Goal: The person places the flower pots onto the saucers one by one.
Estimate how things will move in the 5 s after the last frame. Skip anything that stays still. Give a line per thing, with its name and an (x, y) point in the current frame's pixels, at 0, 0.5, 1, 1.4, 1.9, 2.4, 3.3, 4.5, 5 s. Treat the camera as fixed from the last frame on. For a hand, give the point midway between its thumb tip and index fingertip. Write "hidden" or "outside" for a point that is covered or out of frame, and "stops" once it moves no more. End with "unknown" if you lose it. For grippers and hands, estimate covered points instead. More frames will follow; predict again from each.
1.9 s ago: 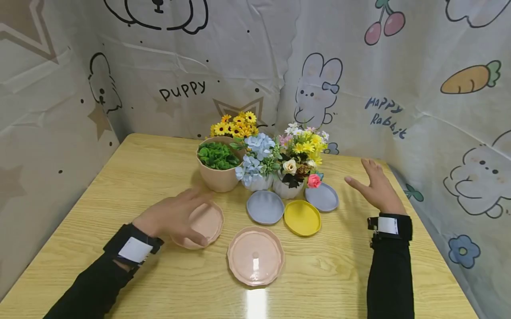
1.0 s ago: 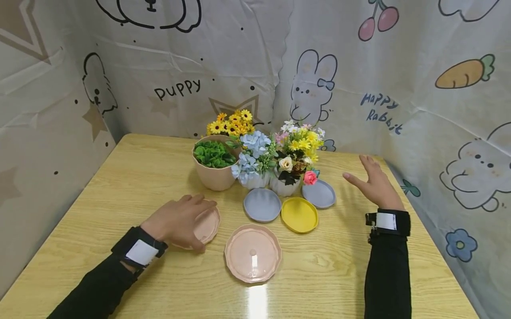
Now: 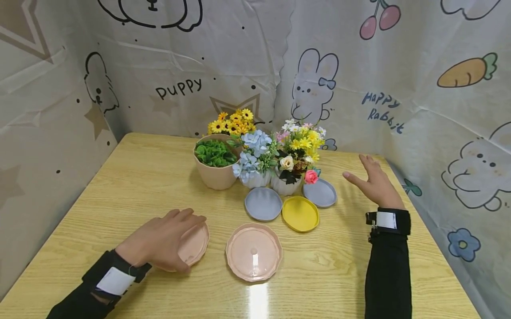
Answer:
pink pot with green leafy plant: (218, 162) (218, 162) (218, 162) (218, 162) (220, 162) (219, 162) (207, 168) (183, 189) (175, 202)
left hand: (196, 242) (197, 242) (202, 176) (215, 151) (223, 149) (227, 152) (215, 159) (194, 180) (187, 193)

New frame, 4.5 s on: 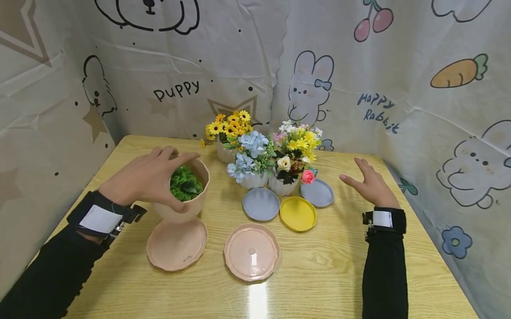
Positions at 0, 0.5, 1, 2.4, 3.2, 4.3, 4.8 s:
pink pot with green leafy plant: (181, 190) (174, 202) (170, 215) (172, 224) (167, 226) stops
pink scalloped saucer: (252, 253) (252, 253) (252, 253) (252, 253) (252, 253) (251, 250) (245, 245)
left hand: (192, 180) (185, 194) (183, 206) (186, 217) (240, 239) (261, 259) (255, 254)

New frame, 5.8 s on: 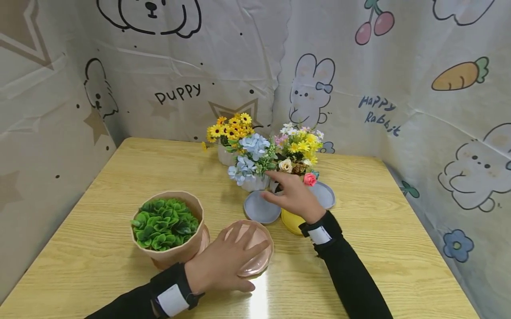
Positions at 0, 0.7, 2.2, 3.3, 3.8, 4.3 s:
white pot with blue flowers: (253, 164) (253, 164) (248, 162) (243, 161) stops
left hand: (256, 261) (257, 262) (257, 268) (255, 269) (255, 270) (251, 270)
right hand: (257, 183) (260, 178) (254, 157) (243, 159) stops

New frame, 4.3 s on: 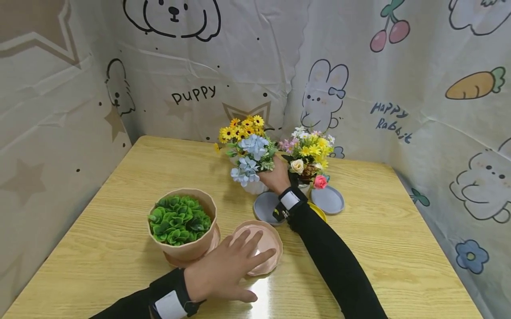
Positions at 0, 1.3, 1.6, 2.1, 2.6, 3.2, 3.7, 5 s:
white pot with blue flowers: (254, 165) (263, 184) (264, 193) (262, 213) (259, 229) (259, 238) stops
yellow saucer: (317, 214) (317, 214) (317, 214) (317, 214) (317, 214) (317, 214) (317, 214) (305, 221)
left hand: (261, 269) (249, 269) (248, 269) (241, 271) (235, 272) (234, 279) (232, 284) (205, 215)
right hand: (253, 163) (274, 187) (271, 183) (260, 199) (254, 211) (254, 223) (253, 228) (290, 218)

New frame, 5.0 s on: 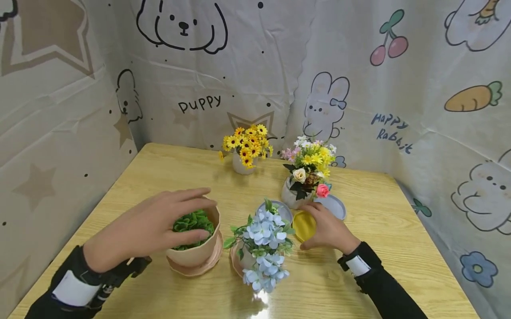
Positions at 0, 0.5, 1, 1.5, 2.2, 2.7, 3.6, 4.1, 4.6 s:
yellow saucer: (307, 227) (308, 226) (309, 226) (306, 234) (305, 248) stops
left hand: (210, 219) (173, 175) (164, 172) (163, 175) (165, 183) (162, 184) (160, 186) stops
right hand: (292, 225) (294, 225) (293, 224) (291, 235) (290, 248) (292, 231) (294, 190) (291, 184) (286, 184)

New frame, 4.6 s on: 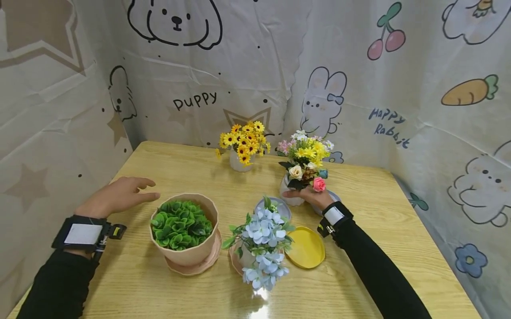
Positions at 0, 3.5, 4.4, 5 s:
white pot with cream and pink roses: (298, 184) (314, 239) stops
left hand: (155, 189) (150, 195) stops
right hand: (284, 181) (315, 227) (310, 197) (309, 201)

